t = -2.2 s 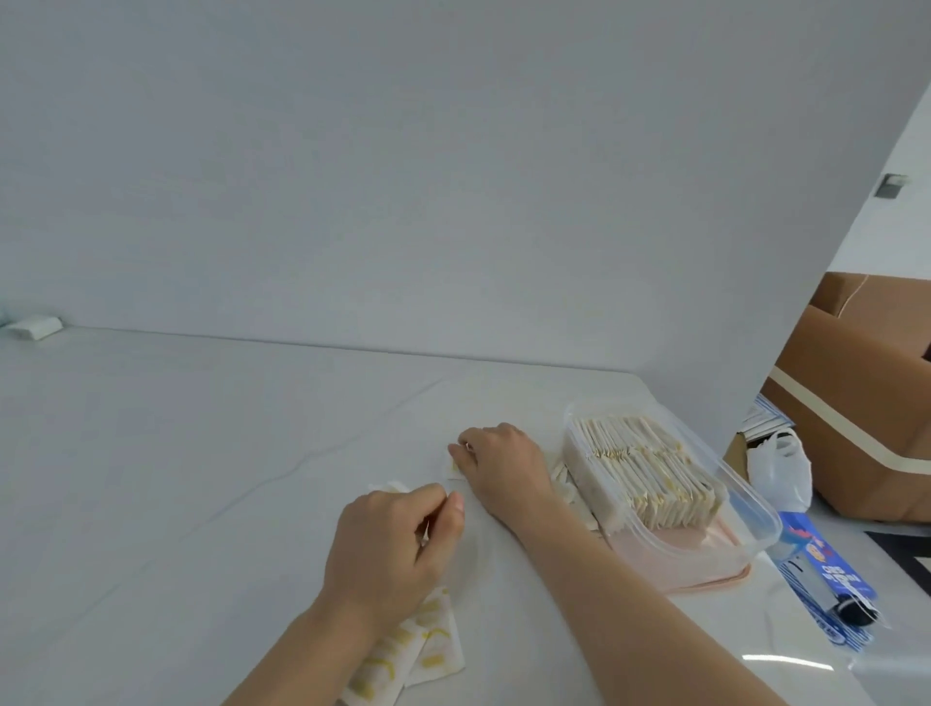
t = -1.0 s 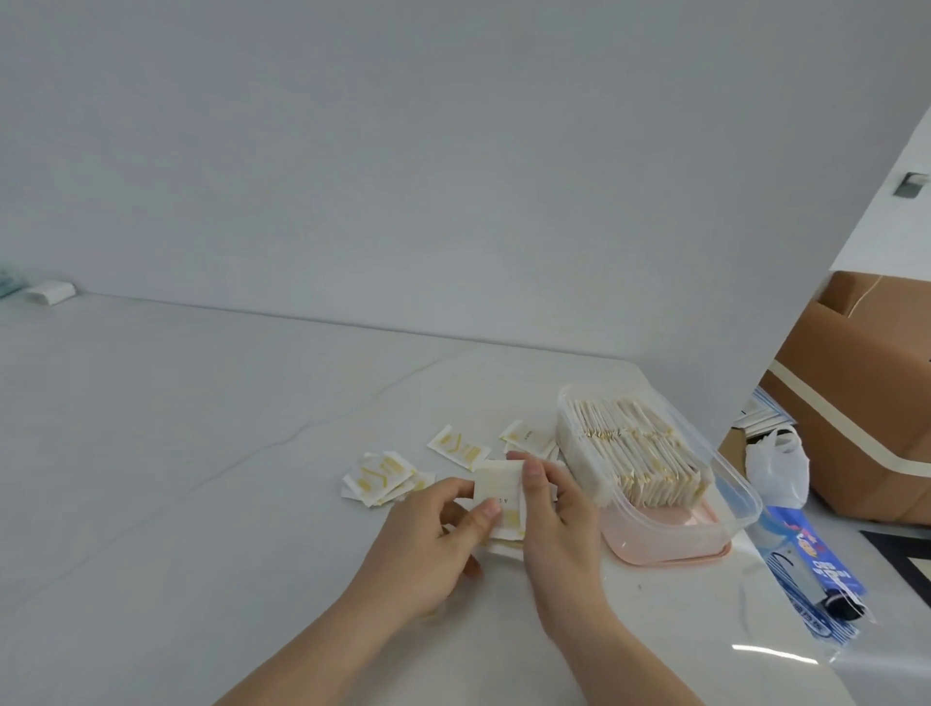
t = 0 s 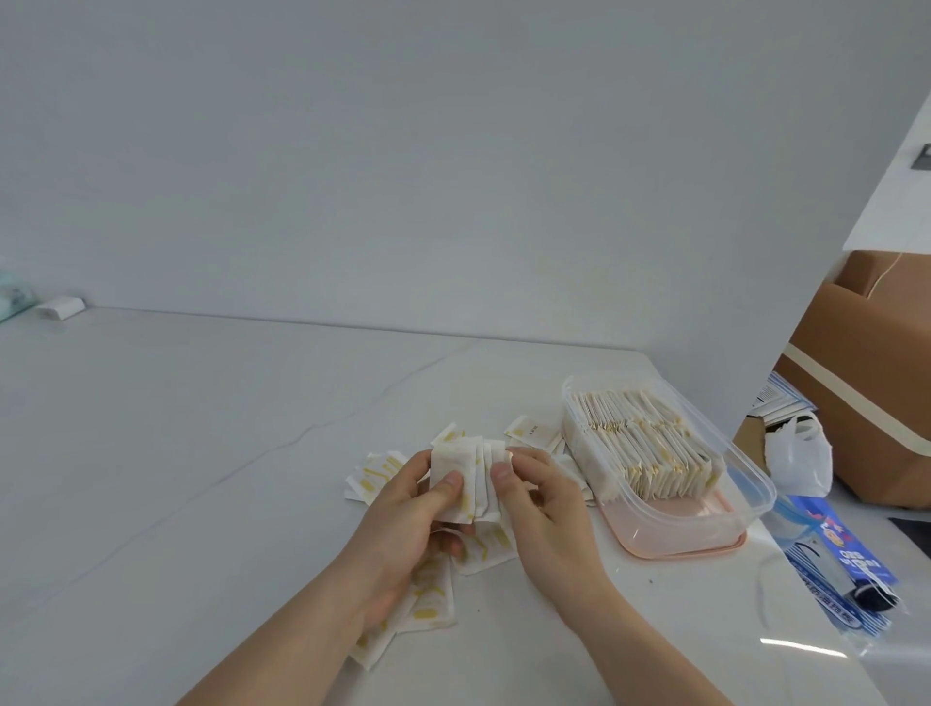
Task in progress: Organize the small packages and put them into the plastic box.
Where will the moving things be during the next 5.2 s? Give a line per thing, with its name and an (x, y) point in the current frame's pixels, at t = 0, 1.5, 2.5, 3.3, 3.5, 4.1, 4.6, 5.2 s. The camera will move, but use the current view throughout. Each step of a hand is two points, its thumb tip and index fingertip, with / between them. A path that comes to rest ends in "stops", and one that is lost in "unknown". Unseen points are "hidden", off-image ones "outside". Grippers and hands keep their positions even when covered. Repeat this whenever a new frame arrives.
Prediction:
stack of white and yellow packets: (467, 479) (460, 461) (407, 493) (395, 493) (402, 495) (427, 516) (447, 521) (472, 525)
small bunch of white and yellow packets: (547, 448) (547, 448) (547, 448) (537, 489) (534, 483) (503, 515) (525, 511) (502, 532)
left hand: (461, 476)/(478, 464) (463, 467)/(486, 459) (446, 443)/(445, 463) (417, 442)/(422, 446) (425, 451)/(434, 450) (454, 464)/(464, 475) (470, 457)/(483, 486) (468, 466)/(523, 508)
right hand: (495, 460)/(476, 484) (457, 497)/(466, 469) (493, 494)/(503, 495) (562, 515)/(512, 430) (568, 515)/(513, 437) (508, 468)/(537, 484) (549, 481)/(531, 491) (469, 518)/(466, 515)

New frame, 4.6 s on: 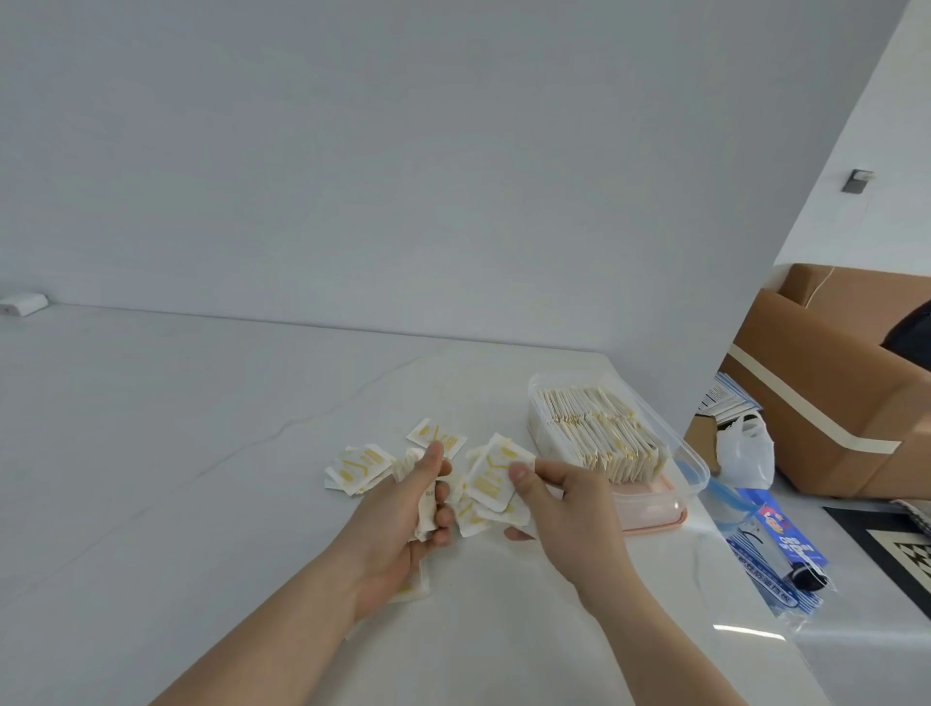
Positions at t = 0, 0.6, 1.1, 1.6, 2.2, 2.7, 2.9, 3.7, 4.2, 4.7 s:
stack of white and yellow packets: (423, 502) (447, 504) (443, 503) (406, 483) (445, 503) (441, 501) (444, 502) (465, 524) (465, 524) (477, 477)
small bunch of white and yellow packets: (493, 485) (472, 499) hidden hidden hidden hidden hidden hidden hidden hidden
left hand: (445, 444)/(456, 471) (443, 452)/(492, 489) (458, 458)/(469, 478) (412, 441)/(423, 439) (453, 462)/(488, 475) (443, 449)/(479, 480) (443, 443)/(483, 472) (502, 520)/(509, 523) (508, 520)/(513, 511) (484, 427)/(506, 462)
right hand: (515, 465)/(499, 474) (444, 496)/(441, 494) (435, 516)/(442, 472) (458, 507)/(473, 519) (474, 492)/(482, 498) (499, 468)/(504, 477) (466, 491)/(473, 490) (439, 573)/(459, 474) (441, 572)/(456, 470) (468, 501)/(470, 450)

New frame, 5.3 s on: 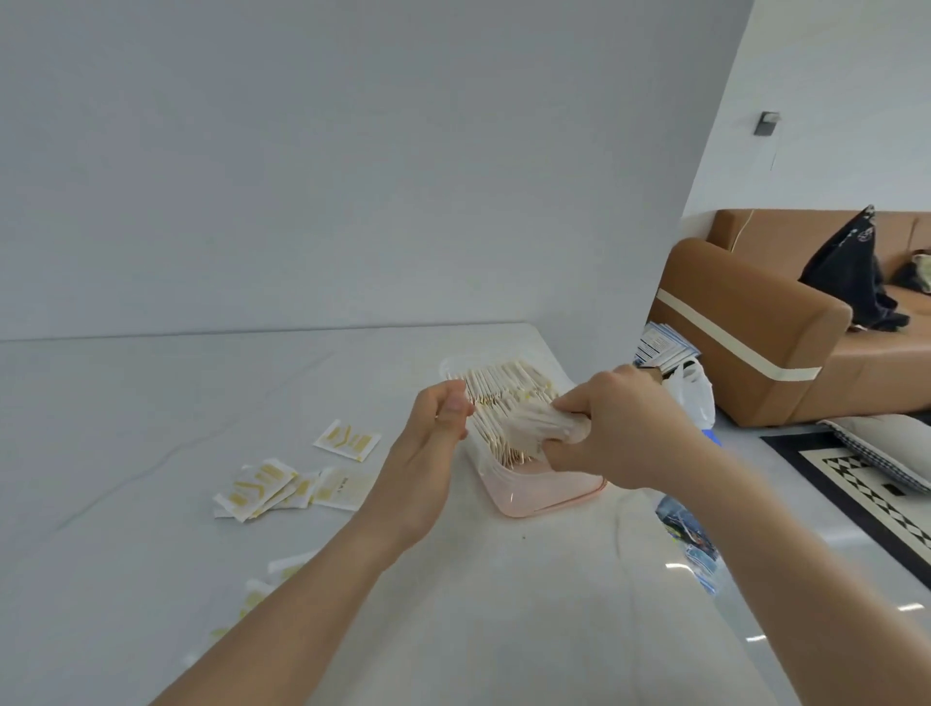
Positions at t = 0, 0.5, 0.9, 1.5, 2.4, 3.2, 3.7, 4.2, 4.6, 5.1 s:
stack of white and yellow packets: (545, 425) (511, 455) (520, 473) (526, 479) (526, 477) (503, 469) stops
pile of white and yellow packets: (262, 491) (262, 491) (262, 491) (262, 491) (262, 491) (268, 484) (297, 486) (303, 491) (298, 467) (293, 436)
white and yellow packet: (342, 489) (342, 489) (342, 489) (342, 489) (342, 489) (342, 489) (353, 493) (381, 464) (380, 457) (365, 443)
left hand: (454, 387)/(474, 385) (465, 465)/(500, 428) (467, 465)/(499, 437) (511, 467)/(498, 444) (509, 470)/(483, 430) (231, 476)/(240, 438) (309, 498)/(300, 444) (313, 503)/(280, 504) (283, 465)/(287, 473) (287, 431)/(307, 451)
right hand: (548, 442)/(593, 436) (527, 458)/(558, 447) (502, 444)/(561, 452) (505, 466)/(535, 463) (499, 455)/(521, 461) (349, 504)/(365, 460) (367, 505)/(362, 472) (401, 462)/(414, 489) (399, 458)/(410, 484) (375, 453)/(382, 471)

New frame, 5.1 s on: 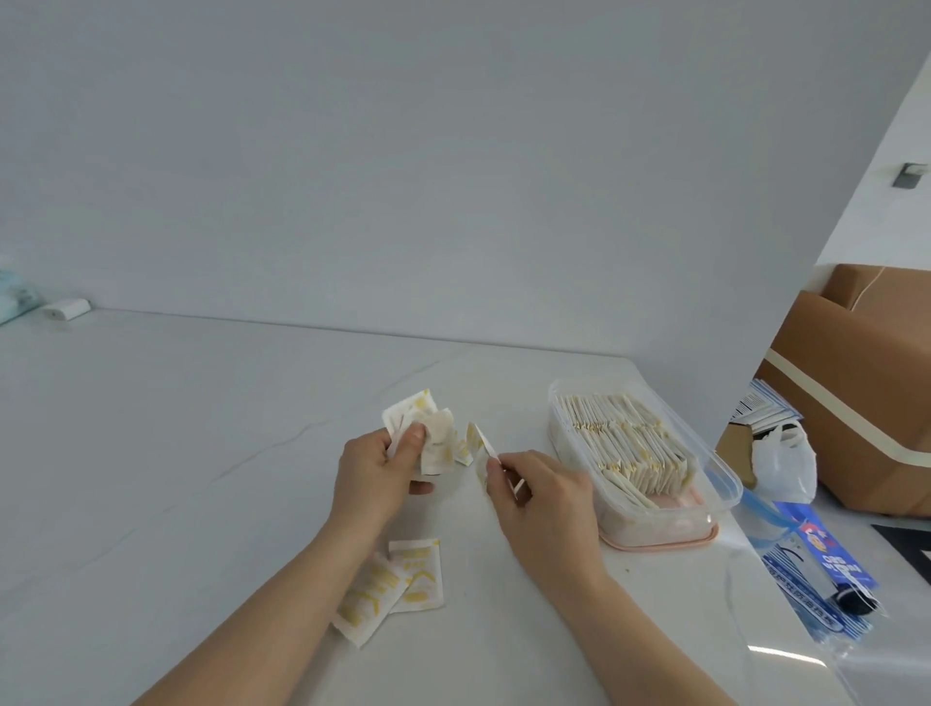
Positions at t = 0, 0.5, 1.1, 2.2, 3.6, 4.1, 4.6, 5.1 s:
pile of white and yellow packets: (417, 431) (445, 448) (469, 453) (449, 468) (453, 480) (450, 476) (433, 467) (427, 477)
white and yellow packet: (482, 448) (469, 486) hidden hidden hidden hidden hidden hidden
left hand: (417, 425)/(430, 446) (456, 449)/(468, 462) (464, 439)/(497, 455) (458, 455)/(477, 459) (471, 455)/(486, 467) (464, 451)/(484, 460) (448, 439)/(472, 437) (446, 444)/(481, 442)
right hand: (497, 458)/(499, 477) (453, 494)/(465, 488) (499, 450)/(504, 456) (550, 429)/(537, 455) (495, 454)/(494, 498) (490, 460)/(491, 502) (531, 460)/(544, 490) (510, 459)/(518, 490)

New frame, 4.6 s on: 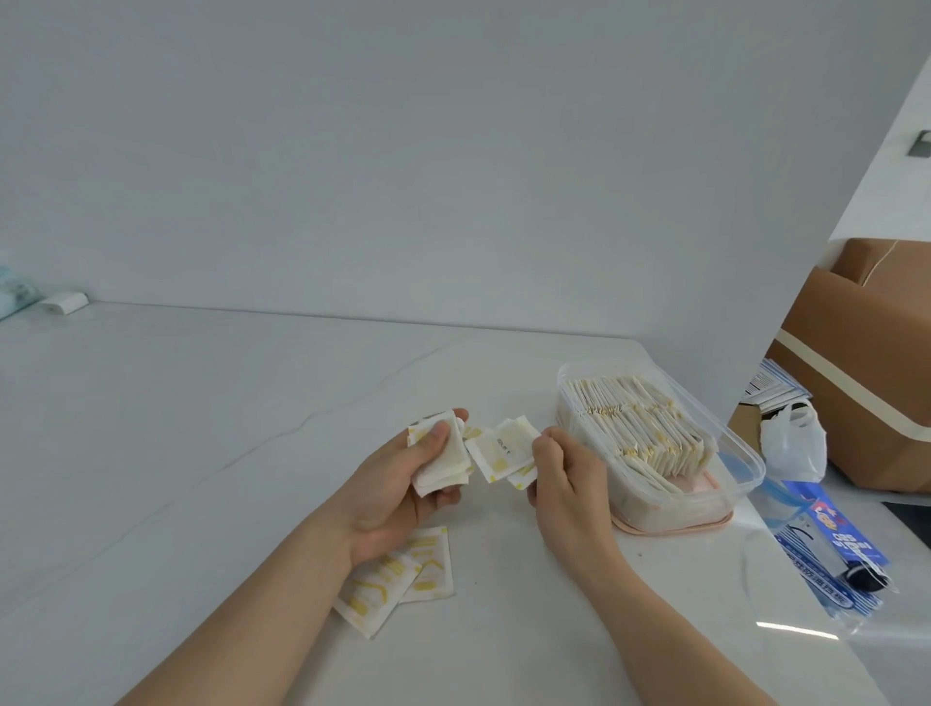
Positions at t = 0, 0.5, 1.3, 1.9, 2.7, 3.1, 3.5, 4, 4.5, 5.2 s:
pile of white and yellow packets: (439, 454) (433, 464) (452, 459) (459, 481) (465, 484) (464, 482) (382, 434) (366, 430) (432, 475) (416, 450)
pair of white and yellow packets: (397, 578) (397, 578) (397, 578) (397, 578) (397, 578) (397, 578) (397, 578) (400, 564) (463, 468) hidden
left hand: (453, 426)/(478, 423) (452, 431)/(487, 428) (466, 427)/(480, 425) (487, 452)/(487, 440) (493, 484)/(473, 415) (495, 469)/(505, 445) (400, 423)/(407, 402) (380, 428)/(386, 402) (445, 417)/(483, 453) (448, 440)/(453, 413)
right hand: (539, 445)/(554, 475) (518, 444)/(526, 476) (544, 416)/(544, 468) (445, 535)/(464, 412) (445, 532)/(454, 447) (458, 505)/(464, 430) (419, 522)/(443, 480) (410, 575)/(420, 524) (477, 481)/(483, 423) (471, 425)/(480, 412)

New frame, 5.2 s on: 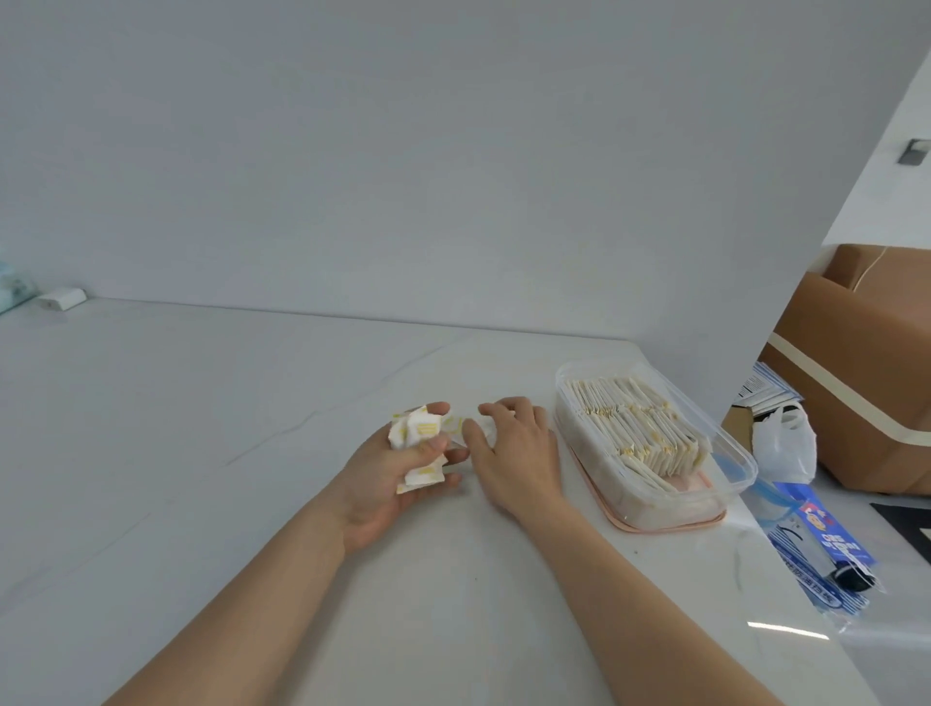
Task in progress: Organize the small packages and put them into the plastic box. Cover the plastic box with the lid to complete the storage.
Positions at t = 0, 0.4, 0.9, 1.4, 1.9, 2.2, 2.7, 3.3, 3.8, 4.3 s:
pile of white and yellow packets: (417, 448) (399, 443) (467, 481) (502, 507) (505, 506) (503, 502) (487, 471) (676, 445) (709, 439) (674, 472)
white and yellow packet: (461, 429) (477, 428) (482, 486) hidden hidden hidden hidden hidden hidden hidden
left hand: (449, 439)/(454, 413) (427, 409)/(427, 420) (485, 436)/(501, 451) (544, 533)/(529, 537) (534, 538)/(539, 513) (523, 538)/(535, 508) (486, 423)/(508, 459) (540, 416)/(515, 427) (509, 459)/(506, 425) (505, 466)/(508, 431)
right hand: (472, 425)/(480, 413) (477, 433)/(486, 437) (466, 530)/(476, 476) (487, 568)/(493, 455) (481, 558)/(505, 483) (479, 556)/(500, 464) (453, 525)/(483, 465) (664, 465)/(706, 473) (705, 456)/(716, 424) (666, 488)/(690, 482)

